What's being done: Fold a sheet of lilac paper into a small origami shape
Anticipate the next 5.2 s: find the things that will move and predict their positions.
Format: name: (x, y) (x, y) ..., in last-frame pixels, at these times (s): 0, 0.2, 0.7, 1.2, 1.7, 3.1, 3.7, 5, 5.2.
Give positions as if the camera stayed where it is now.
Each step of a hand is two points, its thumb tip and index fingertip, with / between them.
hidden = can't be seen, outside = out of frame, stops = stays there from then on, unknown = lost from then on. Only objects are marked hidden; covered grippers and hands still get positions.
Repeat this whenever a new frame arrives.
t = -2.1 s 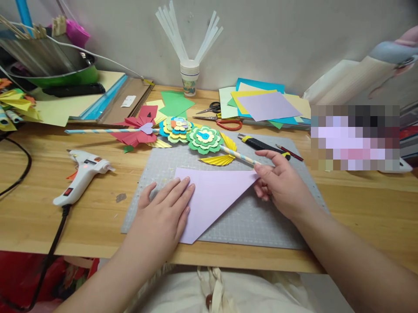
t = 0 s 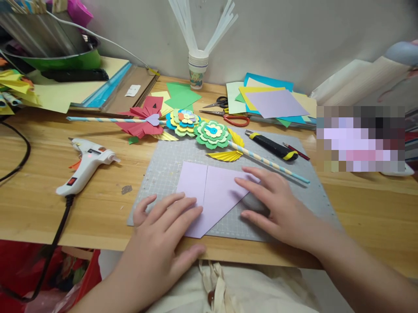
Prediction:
lilac paper sheet: (214, 193) (210, 193) (232, 222) (276, 220) (232, 205) (235, 205) (235, 203) (238, 202) (242, 202)
left hand: (199, 237)/(202, 213) (200, 230)/(204, 217) (191, 213)/(195, 196) (242, 209)/(223, 136) (235, 157)/(225, 165) (230, 157)/(218, 163) (227, 151)/(218, 163) stops
right hand: (245, 209)/(234, 183) (230, 218)/(219, 186) (235, 206)/(228, 218) (261, 177)/(255, 191) (241, 154)/(241, 163) (230, 162)/(231, 167) (234, 158)/(237, 167) (234, 166)/(231, 170) (233, 167)/(240, 174)

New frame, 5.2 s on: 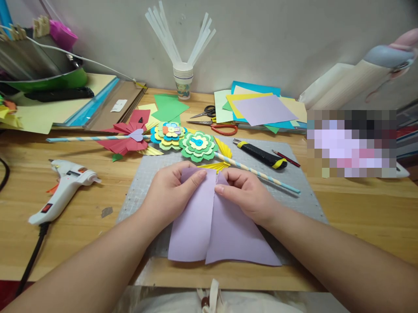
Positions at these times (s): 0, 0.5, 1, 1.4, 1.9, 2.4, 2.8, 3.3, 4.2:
lilac paper sheet: (222, 226) (231, 235) (223, 201) (209, 204) (238, 207) (222, 211) (223, 219) (224, 242) (219, 244)
narrow lilac paper strip: hidden (181, 214) (157, 197) stops
left hand: (208, 171)/(202, 181) (192, 161)/(186, 170) (212, 202)/(206, 183) (186, 205)/(168, 227) (223, 217)/(192, 236) (185, 219)/(181, 204) (200, 254)/(222, 237) (202, 274)/(221, 256) (190, 283)/(206, 271)
right hand: (213, 187)/(221, 193) (216, 181)/(220, 188) (244, 154)/(236, 143) (277, 187)/(261, 146) (248, 212)/(233, 176) (247, 202)/(231, 192) (239, 209)/(226, 194) (266, 256)/(238, 235) (268, 283)/(249, 256)

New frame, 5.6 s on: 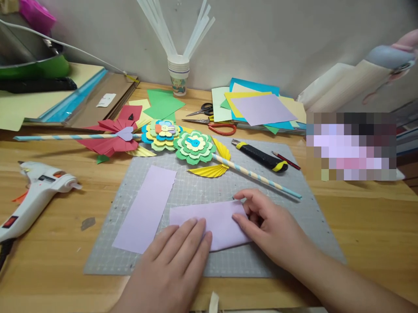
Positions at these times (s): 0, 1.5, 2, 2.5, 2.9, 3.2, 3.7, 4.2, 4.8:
left hand: (203, 261)/(213, 237) (207, 252)/(216, 227) stops
right hand: (238, 214)/(233, 201) (242, 215)/(242, 221) (242, 213)/(246, 221) (242, 211)/(245, 222) (242, 211)/(245, 221) (243, 212)/(246, 222) (242, 211)/(245, 222) (242, 212)/(245, 222) (241, 209)/(232, 205)

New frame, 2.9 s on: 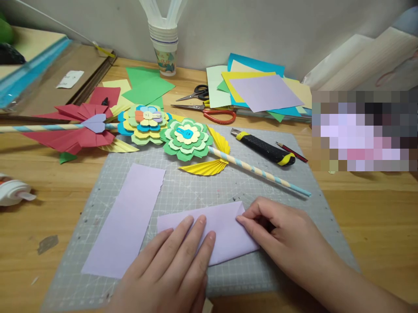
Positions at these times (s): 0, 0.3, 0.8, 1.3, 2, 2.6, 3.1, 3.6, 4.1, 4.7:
lilac paper sheet: (214, 231) (212, 231) (212, 231) (212, 231) (212, 230) (212, 235) (214, 237) (208, 239) (207, 246) (208, 248)
left hand: (205, 270)/(214, 238) (206, 269)/(215, 236) (206, 268)/(215, 236) (207, 270)/(215, 236) (206, 271)/(215, 237) (204, 271)/(212, 233) (204, 275)/(214, 235) outside/(224, 275) outside/(155, 285) (201, 282)/(212, 264)
right hand: (243, 216)/(248, 228) (245, 216)/(249, 229) (244, 216)/(248, 228) (244, 217)/(248, 229) (243, 214)/(232, 208) (232, 281)/(217, 255) (270, 293)/(246, 263) (280, 279)/(260, 273) (280, 276)/(264, 276) (260, 222)/(249, 191)

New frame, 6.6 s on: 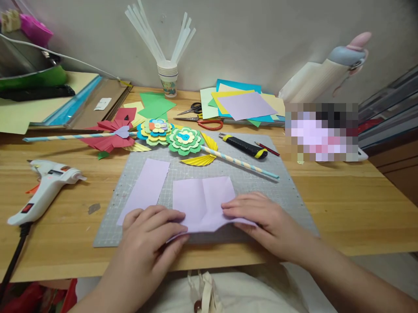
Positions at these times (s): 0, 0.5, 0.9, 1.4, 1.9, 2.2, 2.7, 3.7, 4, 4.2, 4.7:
lilac paper sheet: (206, 207) (205, 199) (205, 190) stops
left hand: (179, 232)/(187, 230) (185, 203)/(177, 208) (201, 220)/(212, 203) (208, 222)/(214, 201) (207, 219)/(212, 201) (206, 220)/(212, 201) (207, 221)/(213, 199) (207, 222)/(212, 199) stops
right hand: (238, 220)/(222, 217) (229, 192)/(234, 204) (223, 184)/(230, 193) (223, 182)/(230, 189) (226, 181)/(237, 191) (228, 181)/(237, 190) (228, 180)/(236, 191) (229, 180)/(239, 191) (225, 182)/(238, 191) (220, 187)/(222, 190) (215, 195)/(207, 186)

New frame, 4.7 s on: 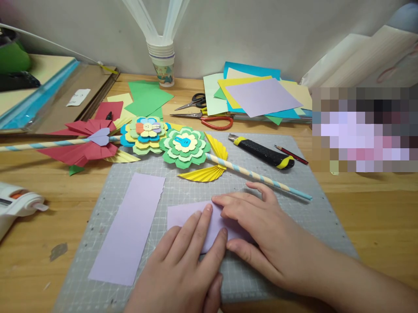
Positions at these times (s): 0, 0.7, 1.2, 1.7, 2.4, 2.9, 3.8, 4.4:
lilac paper sheet: (214, 224) (218, 224) (217, 227) (213, 234) (209, 233) (214, 232) (245, 255) (211, 251)
left hand: (220, 272)/(225, 233) (210, 268)/(214, 218) (230, 282)/(241, 248) (166, 305)/(173, 270) (182, 253)/(163, 215) (180, 256)/(181, 220) (216, 242)/(202, 208) (183, 269)/(202, 257)
right hand: (228, 236)/(217, 219) (228, 300)/(230, 293) (283, 289)/(255, 259) (285, 291)/(257, 264) (251, 223)/(244, 197) (243, 226)/(230, 200) (251, 235)/(230, 191) (282, 307)/(235, 214)

